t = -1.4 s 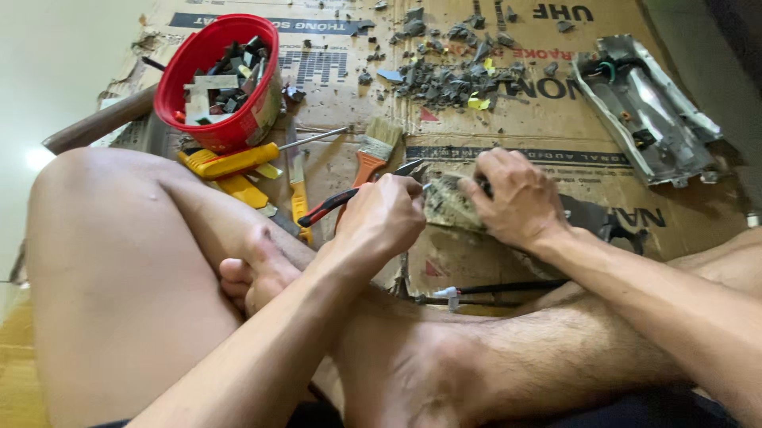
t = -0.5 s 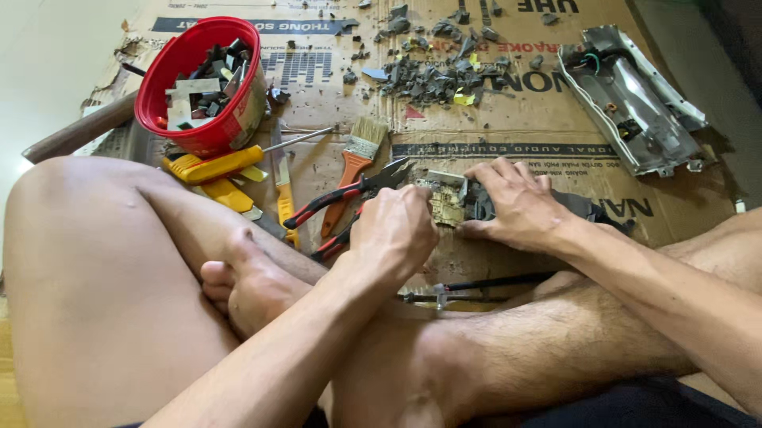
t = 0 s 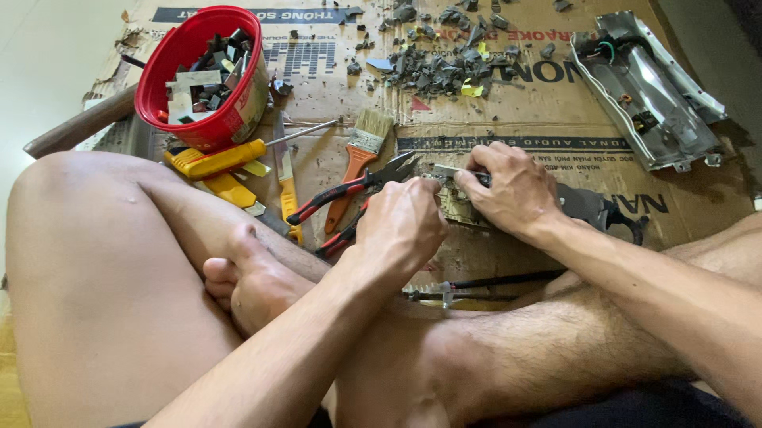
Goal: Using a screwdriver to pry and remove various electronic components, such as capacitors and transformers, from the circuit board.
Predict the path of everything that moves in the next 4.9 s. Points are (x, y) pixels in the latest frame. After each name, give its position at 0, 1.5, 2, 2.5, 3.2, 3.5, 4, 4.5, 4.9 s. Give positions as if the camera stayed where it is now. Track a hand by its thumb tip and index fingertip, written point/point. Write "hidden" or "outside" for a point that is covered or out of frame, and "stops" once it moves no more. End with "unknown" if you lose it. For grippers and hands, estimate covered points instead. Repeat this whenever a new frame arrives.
left hand: (423, 208)/(433, 218) (443, 190)/(457, 193) (442, 222)/(446, 225) (449, 195)/(458, 194) (431, 197)/(434, 205) (428, 197)/(428, 209) (433, 190)/(432, 203) (447, 182)/(455, 181) (437, 208)/(442, 218)

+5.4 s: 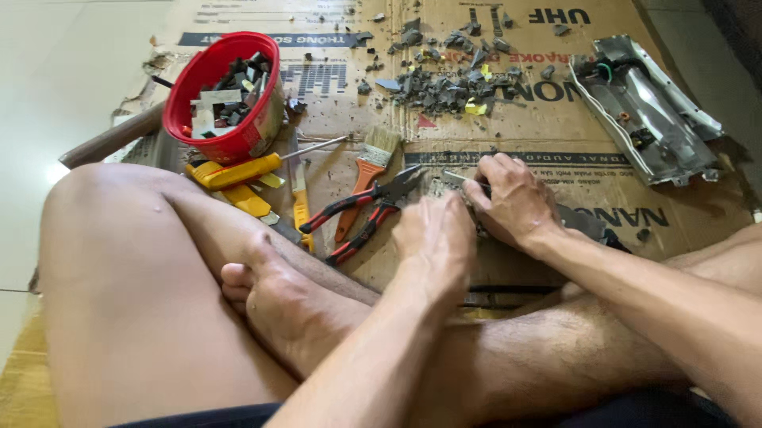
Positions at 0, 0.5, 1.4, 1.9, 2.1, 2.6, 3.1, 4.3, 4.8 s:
circuit board with grey potting and black cable: (476, 202) (473, 205) (509, 191) (511, 188) (521, 187) (514, 192) (512, 194) (489, 191) (488, 191)
paintbrush with orange handle: (369, 170) (369, 170) (374, 161) (398, 108) (469, 189) (457, 203) (441, 176) (341, 130) (341, 130)
red and black pliers: (367, 206) (367, 206) (367, 206) (367, 206) (367, 206) (367, 206) (367, 206) (404, 192) (397, 183)
left hand: (453, 219)/(454, 230) (450, 230)/(454, 239) (378, 176)/(350, 180) (395, 161)/(380, 160) (469, 194)/(470, 207) (452, 203)/(450, 222) (452, 180)/(449, 197) (386, 244)/(375, 223) (419, 234)/(413, 236)
right hand: (466, 182)/(479, 183) (469, 181)/(478, 188) (523, 235)/(538, 178) (502, 215)/(531, 168) (506, 217)/(530, 169) (507, 221)/(523, 175) (502, 225)/(523, 174) (494, 227)/(511, 170) (478, 220)/(508, 168)

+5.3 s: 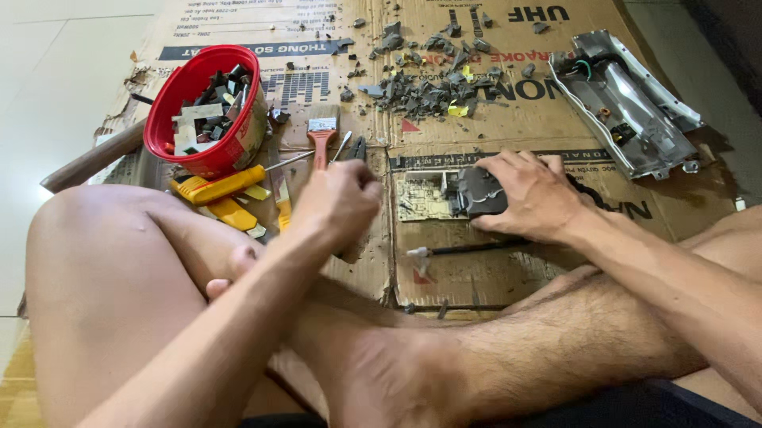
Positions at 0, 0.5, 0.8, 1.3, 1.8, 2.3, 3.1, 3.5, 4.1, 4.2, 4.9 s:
circuit board with grey potting and black cable: (467, 194) (472, 211) (464, 216) (470, 212) (466, 210) (465, 211) (498, 204) (465, 209) (466, 205) (465, 206) (465, 212)
small screwdriver with amber handle: (341, 149) (338, 162) (341, 176) (453, 200) hidden hidden hidden (461, 133) (460, 146) (475, 146) hidden
paintbrush with orange handle: (321, 140) (304, 127) stops
left hand: (386, 196)/(386, 200) (333, 188)/(317, 191) (335, 178)/(332, 188) (422, 197)/(415, 209) (434, 179)/(415, 186) (447, 148)/(434, 168) (478, 176)/(458, 177) (440, 180)/(420, 176) (427, 196)/(417, 213) (433, 195)/(422, 213) (442, 157)/(432, 171)
right hand: (479, 225)/(482, 168) (456, 237)/(469, 185) (452, 234)/(455, 193) (468, 240)/(478, 179) (458, 244)/(472, 185) (456, 244)/(473, 183) (462, 243)/(475, 189) (453, 243)/(470, 184) (445, 227)/(471, 180) (444, 225)/(455, 184) (456, 242)/(468, 184)

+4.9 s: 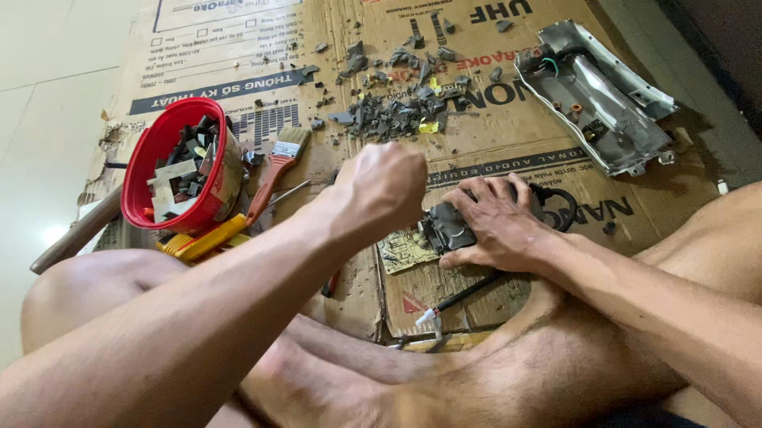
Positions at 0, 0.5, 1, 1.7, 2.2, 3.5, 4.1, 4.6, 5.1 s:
circuit board with grey potting and black cable: (446, 232) (445, 231) (443, 230) (445, 230) (443, 209) (451, 208) (441, 207) stops
left hand: (414, 186)/(406, 199) (391, 208)/(393, 214) (395, 195)/(387, 200) (396, 195)/(388, 199) (386, 234)/(385, 241) (431, 225)/(426, 231) (401, 212)/(412, 206) (392, 204)/(394, 193) (405, 223)/(416, 228)
right hand: (441, 264)/(447, 203) (445, 261)/(448, 202) (444, 271)/(450, 206) (446, 268)/(450, 203) (433, 244)/(460, 192) (447, 233)/(461, 194) (429, 242)/(461, 192) (428, 238)/(460, 188) (432, 236)/(467, 189)

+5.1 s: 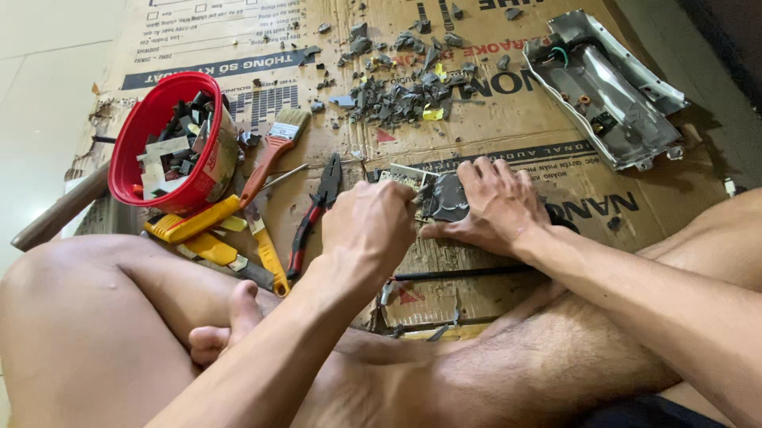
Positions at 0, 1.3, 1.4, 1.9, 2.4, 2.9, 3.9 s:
left hand: (403, 210)/(415, 217) (413, 168)/(401, 173) (425, 169)/(416, 176) (416, 204)/(411, 220) (424, 226)/(422, 235) (425, 235)/(428, 235) (428, 225)/(427, 213)
right hand: (430, 227)/(468, 179) (418, 227)/(465, 181) (419, 231)/(466, 183) (443, 233)/(466, 184) (431, 230)/(466, 183) (455, 220)/(469, 183) (438, 224)/(468, 180)

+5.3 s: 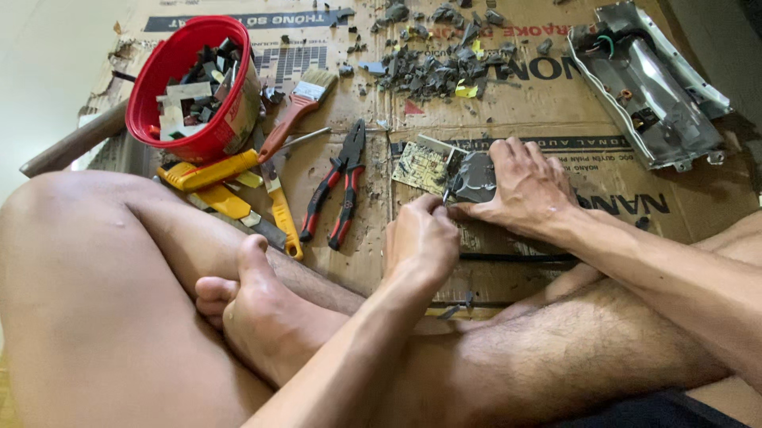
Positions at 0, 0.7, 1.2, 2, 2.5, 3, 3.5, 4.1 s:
small screwdriver with amber handle: (444, 199) (442, 192) (417, 179) (429, 189) (436, 195) (439, 190) (442, 185) (408, 185)
left hand: (440, 209)/(450, 204) (432, 221)/(440, 221) (404, 201)/(417, 202) (434, 170)/(434, 186) (427, 211)/(427, 221) (420, 199)/(425, 207) (433, 194)/(443, 207) (410, 191)/(417, 192)
right hand: (457, 204)/(494, 160) (467, 206)/(493, 162) (465, 206)/(496, 161) (470, 215)/(495, 156) (458, 207)/(497, 165) (467, 208)/(494, 157) (467, 205)/(495, 160) (451, 210)/(494, 163)

